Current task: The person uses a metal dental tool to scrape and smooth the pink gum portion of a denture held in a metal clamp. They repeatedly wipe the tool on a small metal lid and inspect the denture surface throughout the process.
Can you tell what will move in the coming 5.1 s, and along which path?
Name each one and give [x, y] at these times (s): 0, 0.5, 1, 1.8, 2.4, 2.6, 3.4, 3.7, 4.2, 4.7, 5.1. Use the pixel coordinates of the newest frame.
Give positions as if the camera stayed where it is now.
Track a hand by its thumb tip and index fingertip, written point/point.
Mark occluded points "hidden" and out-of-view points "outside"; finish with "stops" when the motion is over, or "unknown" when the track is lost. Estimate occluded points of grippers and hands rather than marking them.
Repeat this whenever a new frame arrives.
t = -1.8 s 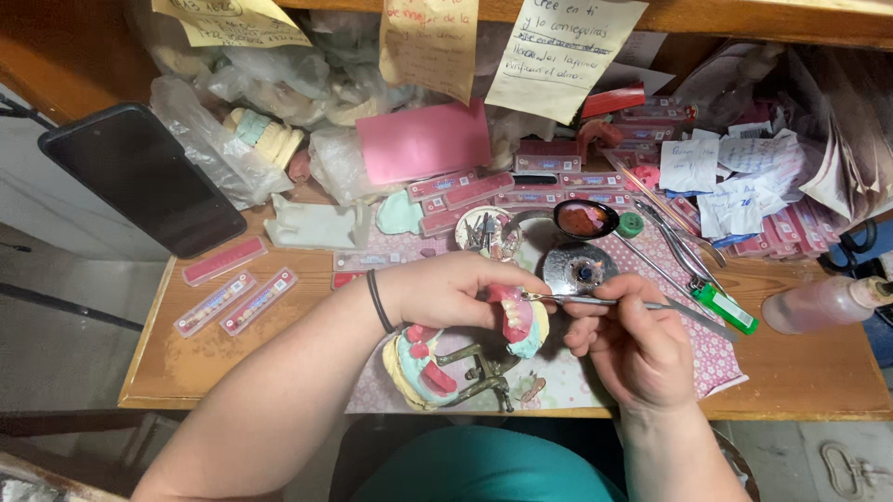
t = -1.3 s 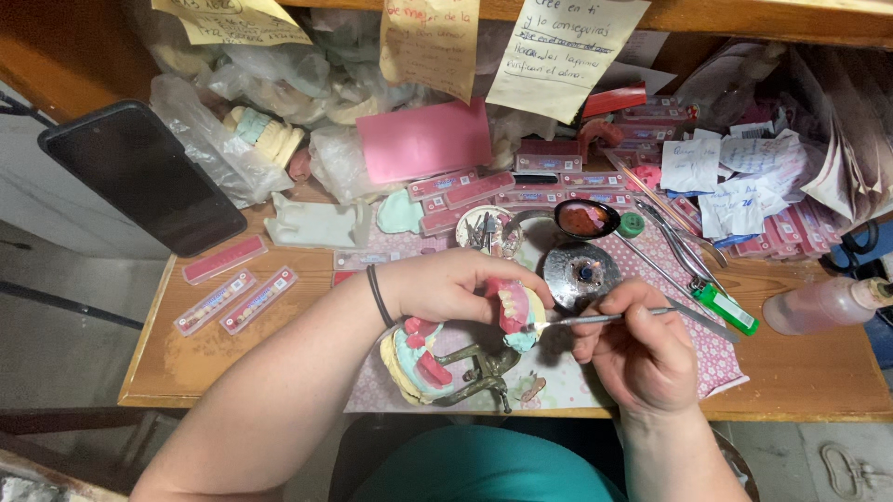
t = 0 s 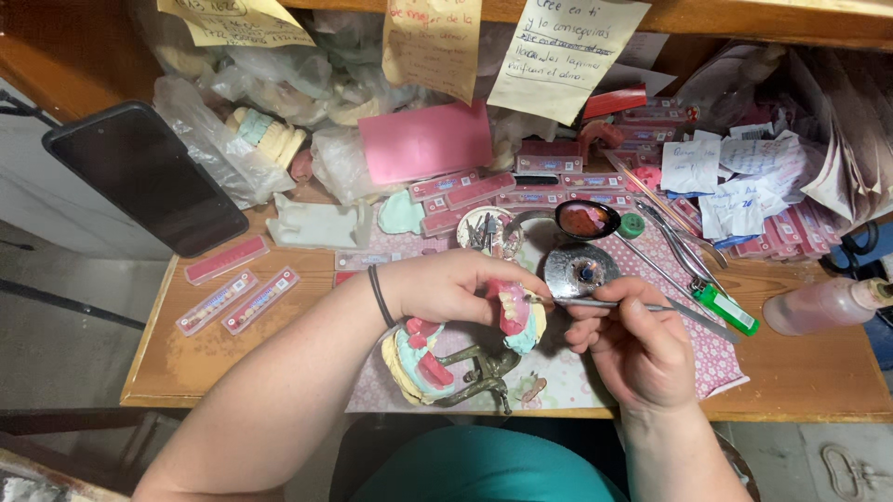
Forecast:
hinged metal articulator with denture casts: [467, 351] [468, 352] [467, 351] [466, 348] [465, 342] [468, 337] [480, 360] [483, 362] [480, 361] stops
double-ended metal wax carver: [603, 304] [597, 299] [602, 302] [681, 266] [701, 307] [629, 356] [568, 340] [563, 347] [562, 348] [552, 346] [552, 349]
left hand: [502, 324]/[544, 289] [492, 323]/[533, 289] [500, 323]/[545, 289] [486, 314]/[545, 305] [484, 301]/[533, 277] [475, 305]/[514, 267] [471, 387]/[492, 282] [477, 442]/[494, 302] [494, 415]/[496, 312] [496, 406]/[492, 309] [491, 402]/[495, 310]
right hand: [633, 307]/[601, 294] [627, 301]/[594, 288] [644, 298]/[605, 292] [694, 266]/[686, 260] [705, 300]/[667, 292] [577, 418]/[605, 370] [499, 434]/[555, 373] [501, 414]/[553, 371] [501, 411]/[555, 375] [496, 404]/[543, 369] [498, 404]/[543, 371]

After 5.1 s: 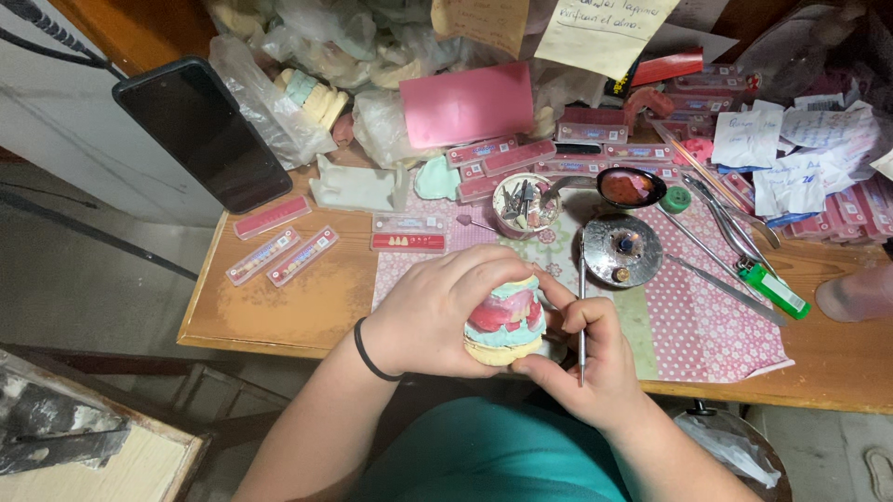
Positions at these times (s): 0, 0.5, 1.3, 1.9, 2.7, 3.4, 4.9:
hinged metal articulator with denture casts: [505, 319] [504, 319] [512, 318] [525, 316] [557, 315] [554, 308] [544, 315]
double-ended metal wax carver: [582, 314] [581, 313] [587, 315] [603, 320] [684, 288] [687, 292] [625, 334]
left hand: [517, 360]/[527, 269] [520, 369]/[526, 271] [496, 303]/[524, 253] [506, 274]/[533, 239] [569, 311]/[583, 241] [565, 279]/[582, 222] [547, 271]/[578, 227]
right hand: [524, 363]/[571, 334] [525, 366]/[571, 335] [541, 358]/[577, 333] [558, 369]/[594, 340] [689, 280]/[662, 256] [691, 284]/[661, 267] [614, 320]/[590, 312]

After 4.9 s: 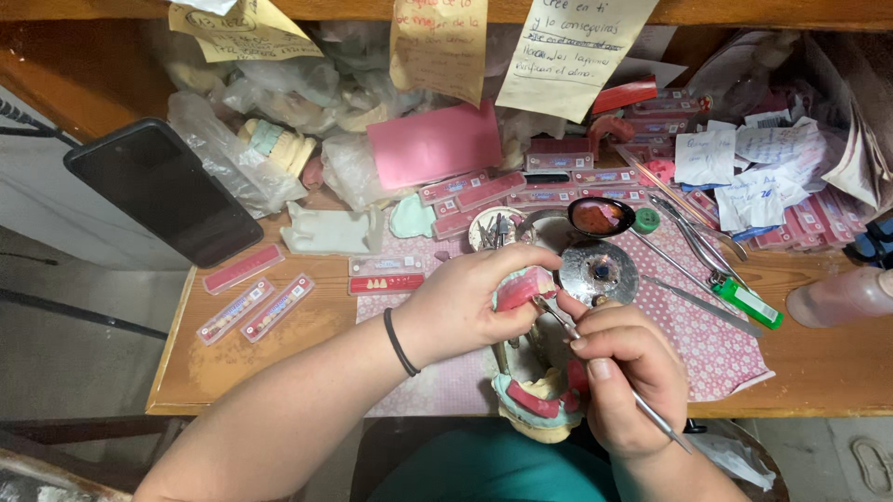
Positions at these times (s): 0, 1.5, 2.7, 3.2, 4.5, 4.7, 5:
double-ended metal wax carver: [613, 374] [620, 378] [603, 369] [601, 369] [593, 380] [604, 373] [596, 357]
left hand: [529, 309]/[556, 263] [547, 315]/[550, 267] [524, 299]/[544, 254] [523, 301]/[545, 255] [526, 304]/[544, 257] [529, 306]/[545, 260] [524, 296]/[546, 256]
right hand: [600, 361]/[576, 352] [562, 339]/[553, 351] [580, 343]/[566, 338] [580, 344]/[566, 342] [563, 349]/[551, 338] [569, 343]/[558, 338] [578, 364]/[557, 317]

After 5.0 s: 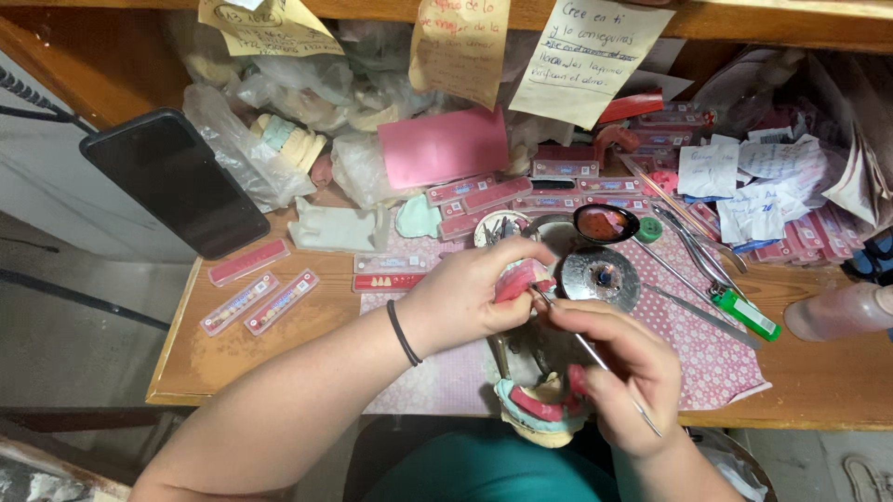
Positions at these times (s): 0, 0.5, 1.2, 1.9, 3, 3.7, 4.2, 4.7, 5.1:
double-ended metal wax carver: [597, 360] [583, 334] [567, 336] [550, 316] [540, 282] [591, 252] [717, 235] [699, 222] [713, 198]
left hand: [527, 298]/[550, 260] [523, 294]/[544, 255] [521, 293]/[544, 256] [527, 292]/[544, 257] [530, 305]/[519, 272] [533, 300]/[551, 263] [525, 299]/[546, 260] [520, 310]/[539, 261] [531, 310]/[550, 266]
right hand: [580, 366]/[560, 320] [600, 344]/[576, 357] [582, 356]/[557, 362] [551, 370]/[542, 337] [545, 287]/[547, 295] [603, 256]/[567, 240] [658, 204]/[695, 211] [632, 205]/[672, 207] [654, 209]/[698, 204]

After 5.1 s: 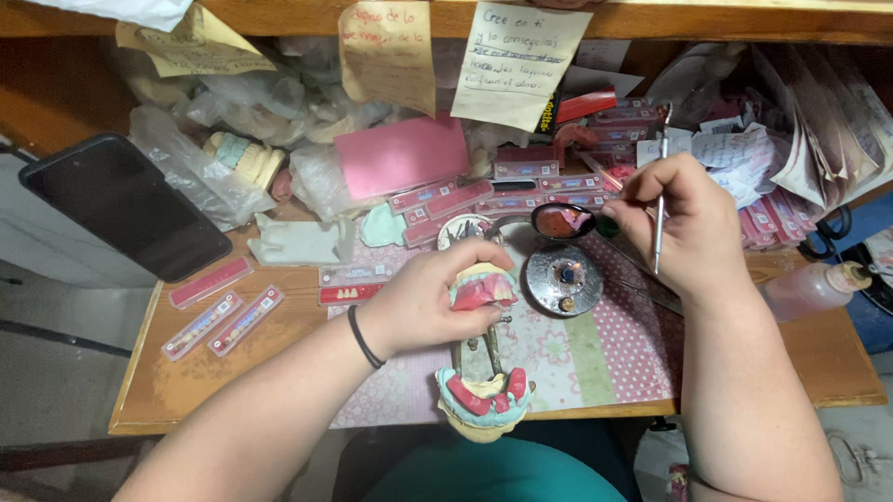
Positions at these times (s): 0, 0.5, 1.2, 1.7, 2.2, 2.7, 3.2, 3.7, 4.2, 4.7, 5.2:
hinged metal articulator with denture casts: [481, 351] [480, 357] [480, 357] [484, 362] [484, 364] [483, 360] [482, 359] [478, 358] [465, 362] [463, 384] [452, 375]
double-ended metal wax carver: [661, 192] [526, 304] [518, 286] [486, 284] [486, 286] [630, 241] [651, 220] [667, 207] [664, 305] [646, 313] [656, 315]
left hand: [493, 313]/[509, 269] [492, 320]/[512, 270] [493, 317]/[511, 266] [494, 329]/[476, 314] [493, 328]/[477, 314] [484, 326]/[512, 278] [494, 325]/[515, 273] [488, 327]/[499, 269] [473, 322]/[518, 288] [528, 345]/[559, 316] [534, 351]/[551, 338]
right hand: [608, 206]/[648, 199] [508, 312]/[522, 320] [498, 296]/[515, 301] [512, 304]/[491, 299] [517, 298]/[493, 293] [583, 226]/[607, 211] [587, 203]/[622, 196] [657, 194]/[658, 160] [659, 304]/[655, 294] [633, 312]/[637, 294] [776, 305]/[858, 288]

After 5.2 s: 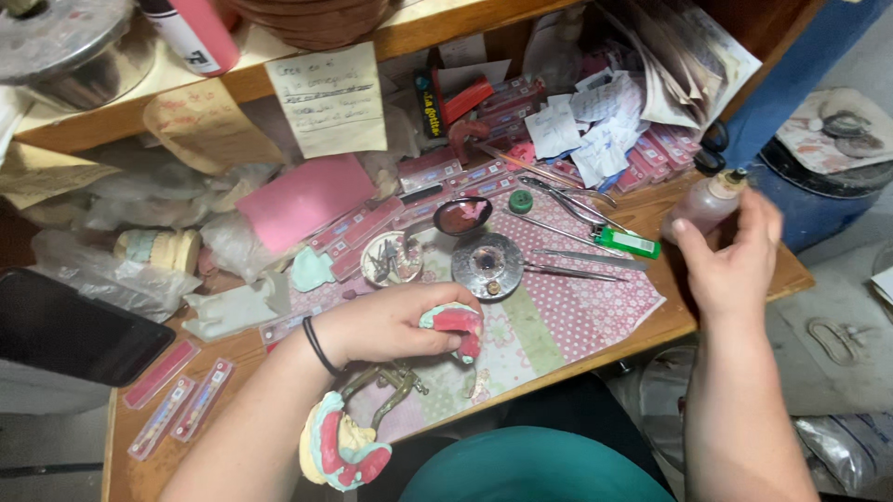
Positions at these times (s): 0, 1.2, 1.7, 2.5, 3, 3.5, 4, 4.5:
translucent plastic torch bottle with brass nozzle: [703, 206] [518, 336] [518, 334] [729, 214] stops
flat metal knife: [593, 258] [593, 258] [593, 258] [593, 258] [593, 258] [586, 248] [532, 274] [456, 309]
left hand: [459, 341]/[476, 324] [444, 340]/[461, 316] [443, 339]/[462, 317] [444, 342]/[463, 318] [445, 345]/[462, 322] [443, 346]/[462, 321] [439, 346]/[461, 319] [436, 354]/[464, 320]
right hand: [679, 227]/[741, 189] [512, 368]/[521, 312] [511, 364]/[521, 311] [720, 225]/[750, 191] [594, 266]/[584, 257] [608, 256]/[591, 245] [544, 286]/[529, 269] [464, 339]/[496, 306]

